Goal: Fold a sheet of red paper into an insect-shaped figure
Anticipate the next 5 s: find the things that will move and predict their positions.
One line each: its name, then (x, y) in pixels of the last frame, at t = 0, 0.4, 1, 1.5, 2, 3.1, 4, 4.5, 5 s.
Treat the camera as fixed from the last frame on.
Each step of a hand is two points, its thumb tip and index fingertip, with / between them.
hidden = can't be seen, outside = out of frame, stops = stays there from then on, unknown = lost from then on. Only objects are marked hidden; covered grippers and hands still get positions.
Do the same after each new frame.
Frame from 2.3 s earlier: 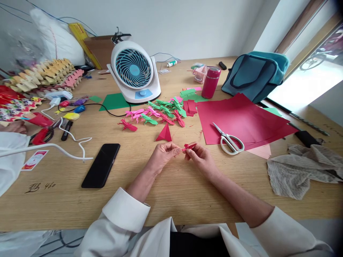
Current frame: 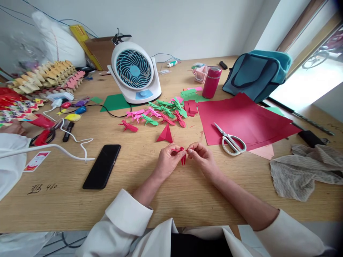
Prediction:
right hand: (188, 149)/(189, 152) (187, 151)/(188, 152) (188, 149)/(189, 152) (186, 152)/(187, 152) (185, 152)/(188, 154) (188, 156)/(187, 159) (183, 156)/(184, 158) (185, 156)/(188, 160) (185, 157)/(187, 161)

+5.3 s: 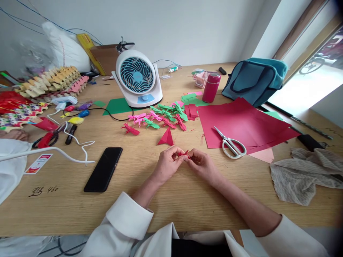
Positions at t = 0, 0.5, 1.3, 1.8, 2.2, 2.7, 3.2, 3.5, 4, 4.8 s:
left hand: (187, 156)/(184, 158) (189, 157)/(185, 158) (183, 152)/(181, 153) (184, 150)/(180, 152) (186, 153)/(181, 155) (188, 154)/(182, 156) (187, 153)/(184, 155) (188, 155)/(184, 156) stops
right hand: (184, 158)/(186, 161) (185, 159)/(187, 161) (186, 156)/(184, 157) (190, 156)/(186, 156) stops

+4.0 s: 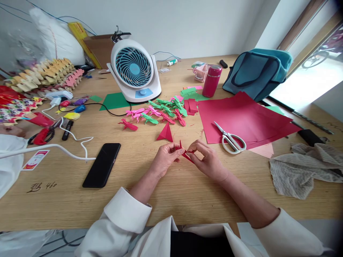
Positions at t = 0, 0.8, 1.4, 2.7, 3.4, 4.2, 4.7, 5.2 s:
left hand: (187, 150)/(183, 152) (188, 151)/(184, 154) (190, 154)/(185, 154) (183, 155)/(186, 155) (183, 154)/(185, 156) (190, 155)/(184, 145) (185, 150)/(184, 150) (186, 150)/(186, 152)

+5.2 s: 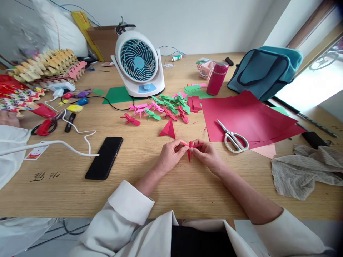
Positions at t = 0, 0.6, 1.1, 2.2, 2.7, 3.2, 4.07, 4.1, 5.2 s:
right hand: (188, 148)/(190, 147) (194, 144)/(195, 143) (193, 145)/(194, 145) (193, 145)/(195, 146) (192, 145)/(194, 146) (193, 145)/(195, 146) (191, 147)/(194, 148) stops

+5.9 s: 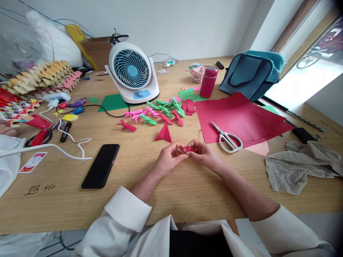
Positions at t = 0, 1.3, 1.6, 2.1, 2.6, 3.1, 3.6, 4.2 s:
small red origami insect: (187, 148) (181, 148) (181, 149) (183, 152) (182, 155) (184, 157) (183, 155) (183, 153)
left hand: (191, 156)/(186, 151) (187, 149)/(182, 150) (187, 151)/(182, 150) (186, 151)/(181, 151) (186, 152)/(182, 153) (189, 154)/(185, 156) stops

